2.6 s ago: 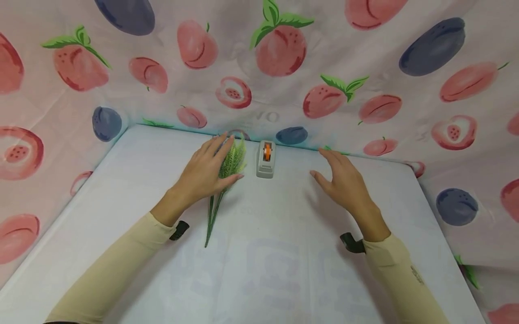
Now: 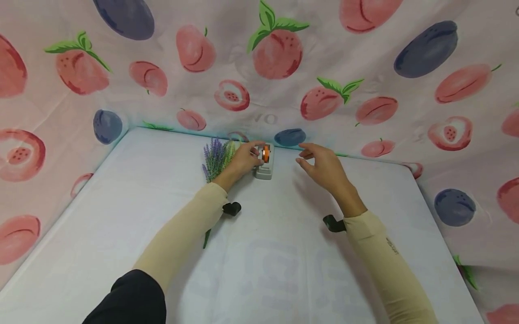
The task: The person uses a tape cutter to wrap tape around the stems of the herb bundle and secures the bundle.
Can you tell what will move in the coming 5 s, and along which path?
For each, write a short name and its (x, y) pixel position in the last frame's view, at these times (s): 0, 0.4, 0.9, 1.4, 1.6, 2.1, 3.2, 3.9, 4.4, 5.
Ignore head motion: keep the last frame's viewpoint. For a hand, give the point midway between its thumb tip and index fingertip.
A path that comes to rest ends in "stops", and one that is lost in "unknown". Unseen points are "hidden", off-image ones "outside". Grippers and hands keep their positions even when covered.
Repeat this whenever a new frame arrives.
right hand: (298, 153) (293, 153) (283, 152) (270, 149) (268, 150) (266, 151) (264, 148) (267, 147) (269, 147) (268, 151)

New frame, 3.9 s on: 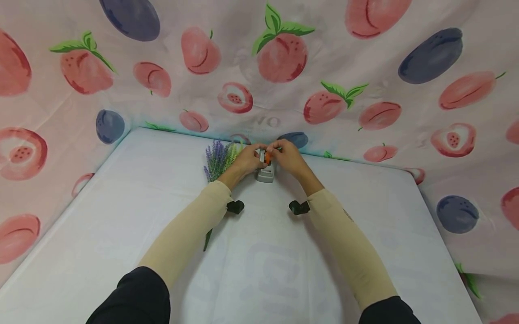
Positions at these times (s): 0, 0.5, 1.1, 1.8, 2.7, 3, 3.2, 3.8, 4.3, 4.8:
right hand: (269, 149) (271, 149) (271, 153) (271, 147) (271, 160) (270, 161) (271, 161) (272, 169) (271, 174) (270, 179)

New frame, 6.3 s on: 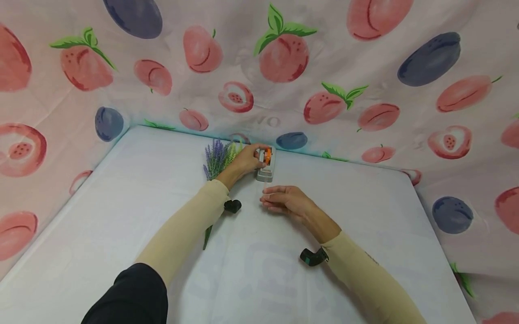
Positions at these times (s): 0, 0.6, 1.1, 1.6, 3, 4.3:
purple and green artificial lavender bundle: (216, 168) (216, 168) (216, 168) (216, 168) (216, 168) (221, 184)
left hand: (270, 156) (270, 156) (270, 156) (270, 156) (237, 171) (221, 209)
right hand: (266, 194) (265, 202) (263, 211) (260, 221) (261, 226) (262, 227)

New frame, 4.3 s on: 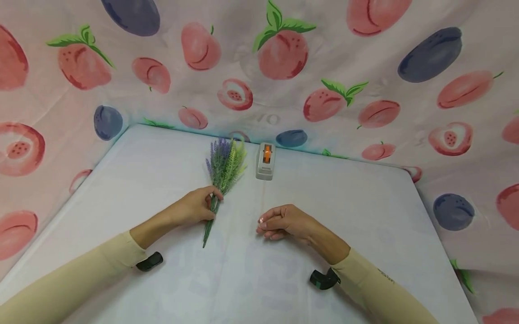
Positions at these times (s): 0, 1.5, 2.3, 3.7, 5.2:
purple and green artificial lavender bundle: (221, 183) (265, 179) (293, 200) (309, 208) (316, 211)
left hand: (221, 207) (242, 206) (259, 212) (258, 212) (256, 207)
right hand: (261, 225) (259, 227) (262, 223) (266, 213) (272, 209)

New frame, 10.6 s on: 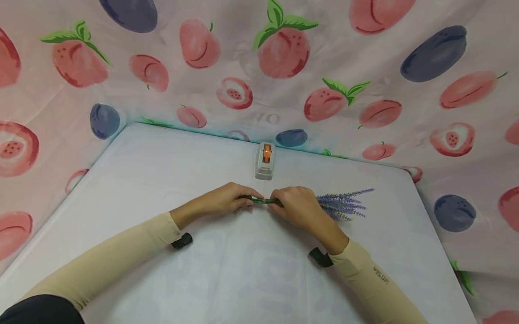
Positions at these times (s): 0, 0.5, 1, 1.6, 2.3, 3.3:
purple and green artificial lavender bundle: (317, 203) (315, 199) (316, 201) (316, 197) (318, 198) (317, 192)
left hand: (259, 202) (257, 200) (258, 198) (257, 195) (255, 192) (253, 187)
right hand: (272, 204) (274, 202) (273, 197) (276, 198) (275, 191) (277, 190)

